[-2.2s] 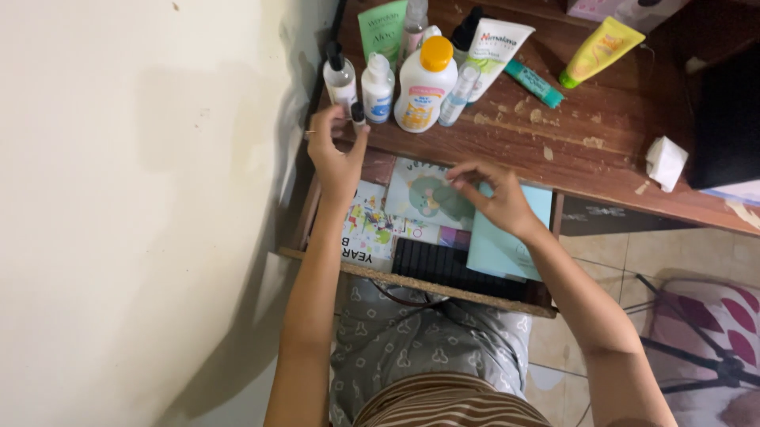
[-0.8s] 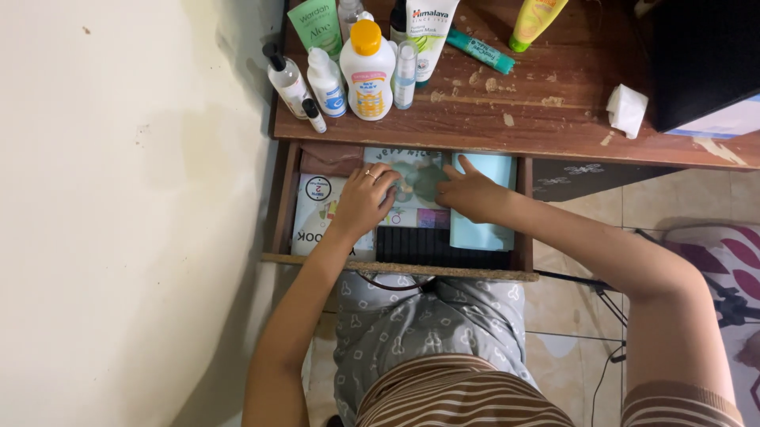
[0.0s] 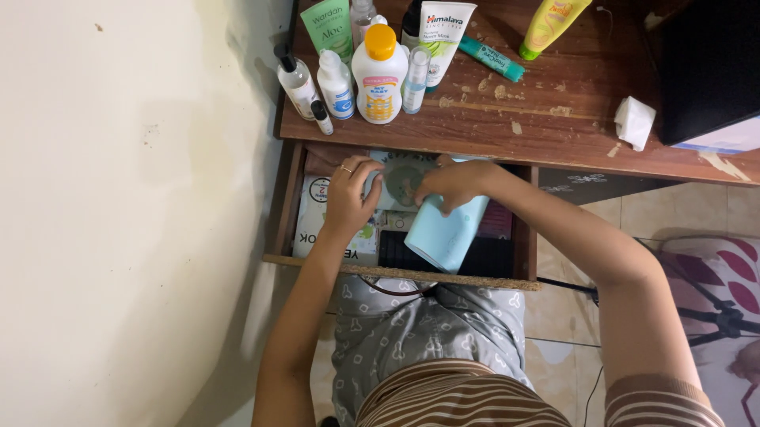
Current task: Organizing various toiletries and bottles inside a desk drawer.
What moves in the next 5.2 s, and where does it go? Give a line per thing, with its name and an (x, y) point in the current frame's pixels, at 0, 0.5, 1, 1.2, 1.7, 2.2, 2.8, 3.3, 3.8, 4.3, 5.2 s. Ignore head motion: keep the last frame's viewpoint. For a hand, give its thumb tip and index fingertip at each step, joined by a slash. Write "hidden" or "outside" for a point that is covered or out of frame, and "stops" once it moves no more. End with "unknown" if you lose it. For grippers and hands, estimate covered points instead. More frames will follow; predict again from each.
light blue booklet: (448, 221) (432, 214) (438, 203) (423, 201) (420, 194) (422, 179) (425, 171) (423, 169) (424, 173) stops
left hand: (379, 175)/(380, 168) (377, 170)/(380, 163) (396, 194)/(392, 178) (384, 193)/(380, 177) (381, 183)/(368, 169) (384, 174)/(363, 163) (389, 191)/(377, 158) (382, 193)/(385, 166) (393, 193)/(409, 176) (390, 195)/(410, 181) (391, 199)/(407, 183)
right hand: (448, 218)/(420, 207) (425, 203)/(407, 186) (433, 194)/(424, 166) (446, 200)/(441, 168) (459, 203)/(475, 167) (470, 183)/(484, 167) (472, 182)/(472, 165) (482, 202)/(485, 189) (436, 224)/(422, 199) (449, 227)/(437, 200) (469, 189)/(476, 177)

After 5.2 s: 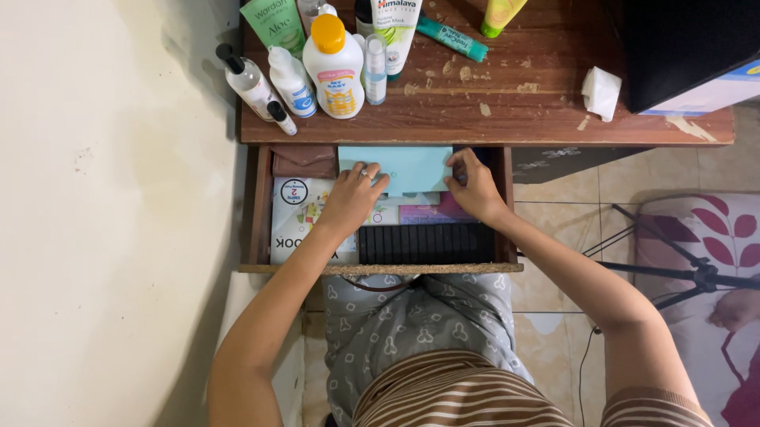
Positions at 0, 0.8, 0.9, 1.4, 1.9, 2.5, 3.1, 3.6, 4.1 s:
light blue booklet: (395, 168) (397, 153) (398, 152) (398, 149) (398, 150) (391, 156) (396, 154) (402, 153) (402, 153)
left hand: (368, 194)/(382, 177) (385, 181)/(384, 163) (377, 168)/(381, 160) (376, 164)/(380, 156) (369, 185)/(379, 170) (367, 183)/(379, 162) (379, 188)/(386, 170) stops
right hand: (446, 178)/(452, 164) (441, 181)/(434, 156) (441, 181)/(434, 155) (438, 186)/(436, 153) (446, 196)/(442, 160) (442, 187)/(433, 155) (438, 180)/(437, 176) (441, 194)/(436, 186) (438, 198)/(435, 190)

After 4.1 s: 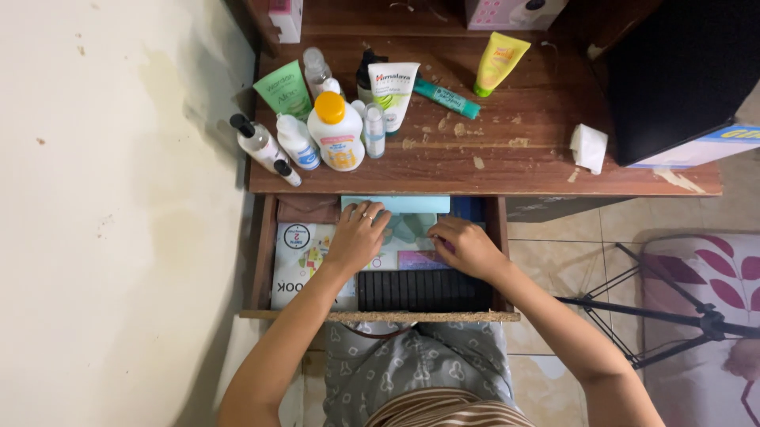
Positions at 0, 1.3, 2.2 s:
left hand: (381, 234)/(386, 214) (388, 213)/(399, 193) (468, 131)/(469, 95)
right hand: (436, 244)/(433, 236) (445, 212)/(442, 204) (484, 95)/(497, 87)

